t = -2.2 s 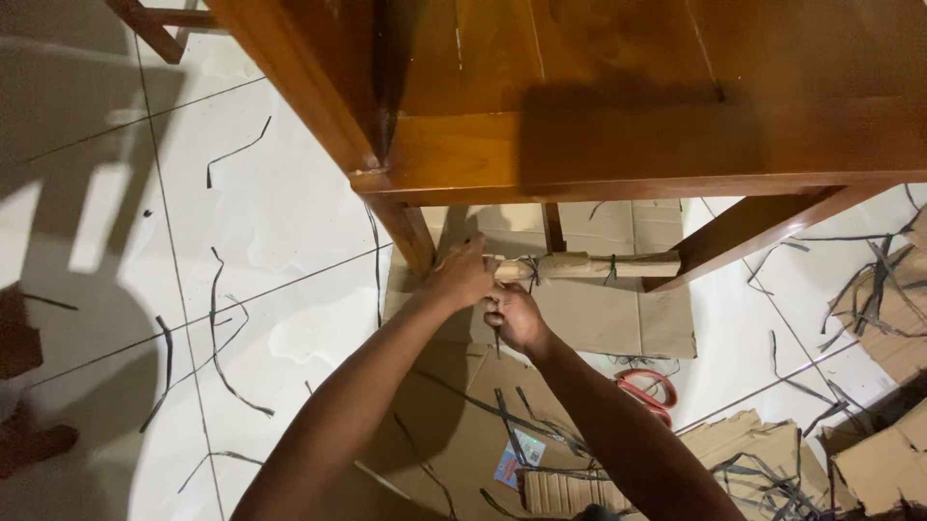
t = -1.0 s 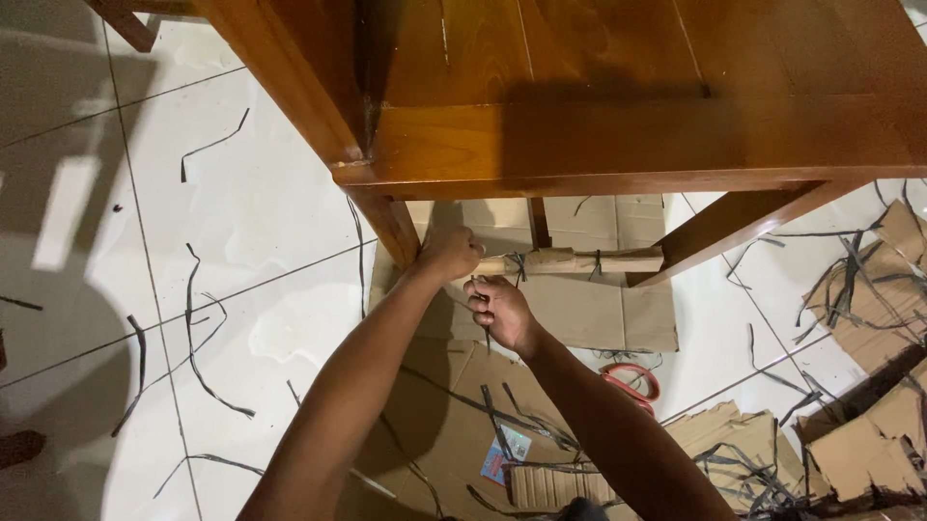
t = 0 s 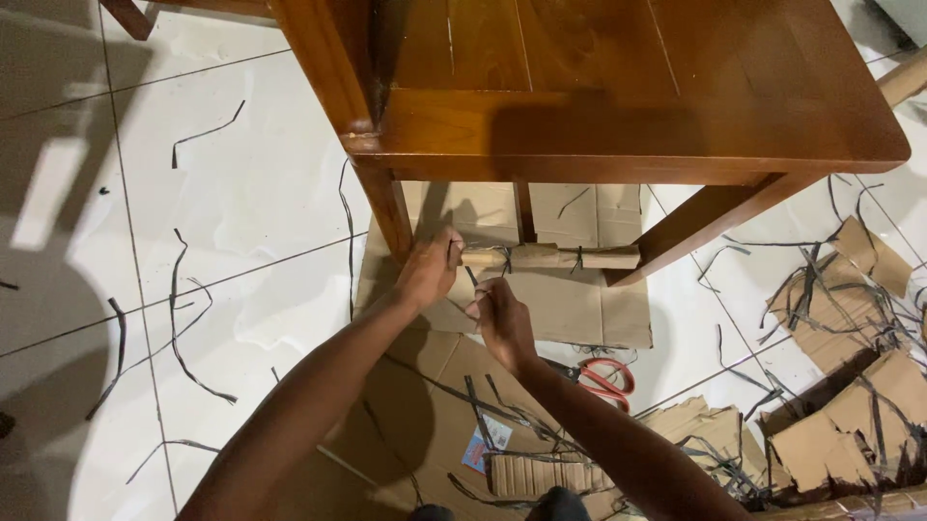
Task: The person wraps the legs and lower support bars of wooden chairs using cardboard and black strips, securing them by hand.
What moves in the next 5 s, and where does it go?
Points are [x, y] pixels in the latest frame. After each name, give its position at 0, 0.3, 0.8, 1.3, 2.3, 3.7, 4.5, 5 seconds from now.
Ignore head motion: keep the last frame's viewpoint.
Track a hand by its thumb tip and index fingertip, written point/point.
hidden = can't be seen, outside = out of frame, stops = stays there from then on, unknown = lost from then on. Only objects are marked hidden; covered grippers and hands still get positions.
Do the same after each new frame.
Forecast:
short black tying strip: [469, 272] [447, 275] [446, 274] [455, 266] [452, 261] [462, 265] [457, 268] [461, 259]
left hand: [455, 242]/[457, 246] [446, 256]/[448, 258] [446, 253]/[447, 257] [452, 259]/[456, 264] [443, 255]/[453, 251] [459, 241]/[462, 223] [453, 253]/[458, 251] [449, 255]/[457, 248]
right hand: [481, 294]/[478, 290] [456, 296]/[450, 294] [453, 299]/[450, 293] [463, 279]/[461, 281] [460, 273]/[460, 275] [469, 288]/[467, 297] [465, 288]/[462, 292] [467, 281]/[463, 286]

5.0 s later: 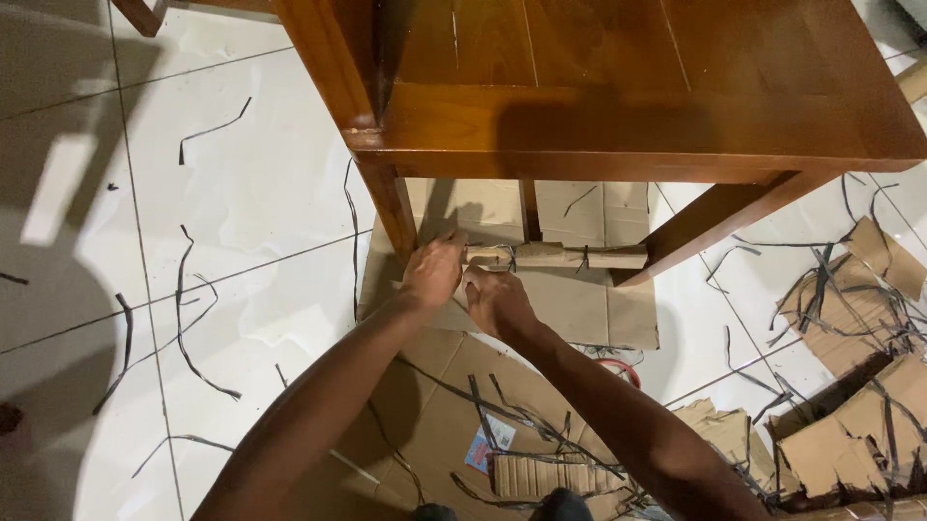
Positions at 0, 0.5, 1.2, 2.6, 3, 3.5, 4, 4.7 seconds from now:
left hand: [453, 258]/[462, 251] [453, 260]/[460, 263] [458, 247]/[463, 235] [454, 267]/[449, 228] [457, 259]/[450, 229] [451, 271]/[448, 237] [455, 279]/[451, 252] [439, 252]/[442, 246]
right hand: [471, 284]/[467, 289] [495, 263]/[479, 278] [460, 274]/[466, 255] [463, 250]/[469, 252] [460, 249]/[462, 247] [467, 257]/[464, 250] [468, 256]/[463, 249] [467, 258]/[471, 252]

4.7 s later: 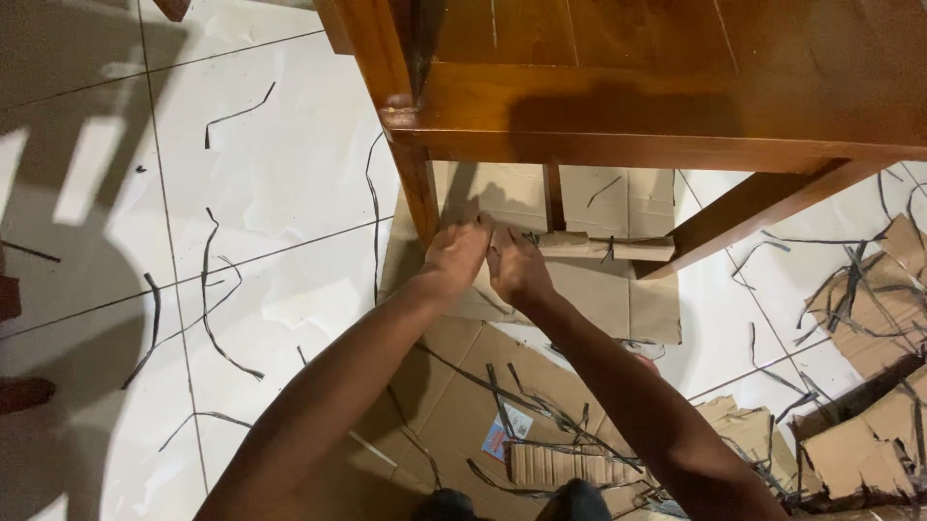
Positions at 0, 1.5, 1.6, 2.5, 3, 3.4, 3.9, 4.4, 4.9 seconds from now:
long black tying strip: [424, 349] [424, 349] [424, 349] [448, 369] [447, 382] [451, 383] [483, 326] [508, 355] [536, 373]
left hand: [457, 240]/[460, 233] [467, 228]/[467, 238] [457, 221]/[451, 231] [436, 370]/[451, 355] [436, 373]/[452, 356] [440, 378]/[446, 362] [435, 335]/[426, 348] [486, 360]/[473, 368] [476, 375]/[470, 378]
right hand: [486, 246]/[490, 240] [481, 273]/[493, 283] [480, 273]/[493, 284] [491, 394]/[488, 377] [495, 367]/[497, 354] [469, 389]/[467, 366] [560, 328]/[563, 332] [522, 354]/[515, 309] [556, 386]/[563, 409]

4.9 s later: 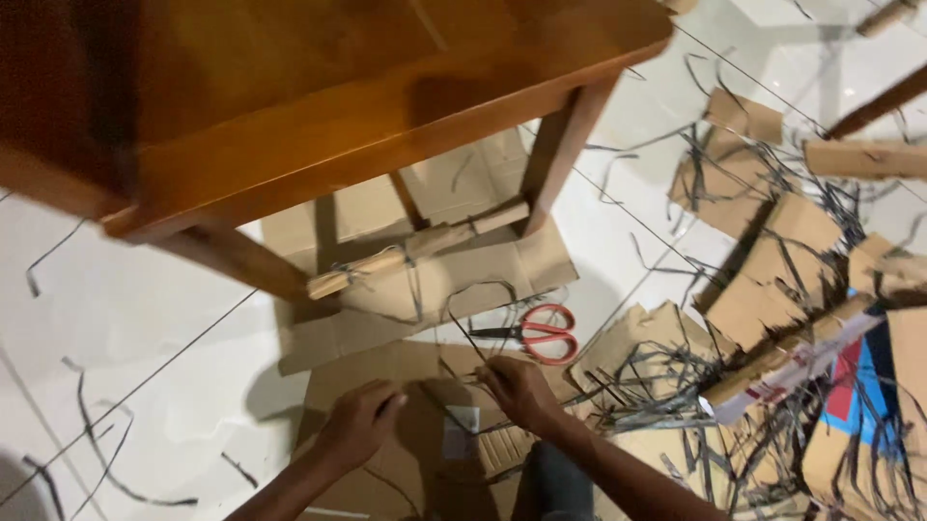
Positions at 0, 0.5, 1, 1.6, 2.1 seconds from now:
long black tying strip: [450, 372] [481, 370] [469, 315] [443, 324] [393, 254]
left hand: [402, 398]/[399, 404] [394, 379]/[396, 383] [342, 386]/[346, 385] [261, 350]/[257, 331] [295, 303]/[285, 263]
right hand: [478, 373]/[493, 390] [573, 357]/[559, 366] [575, 316]/[561, 336] [537, 319]/[532, 330] [476, 255]/[480, 261]

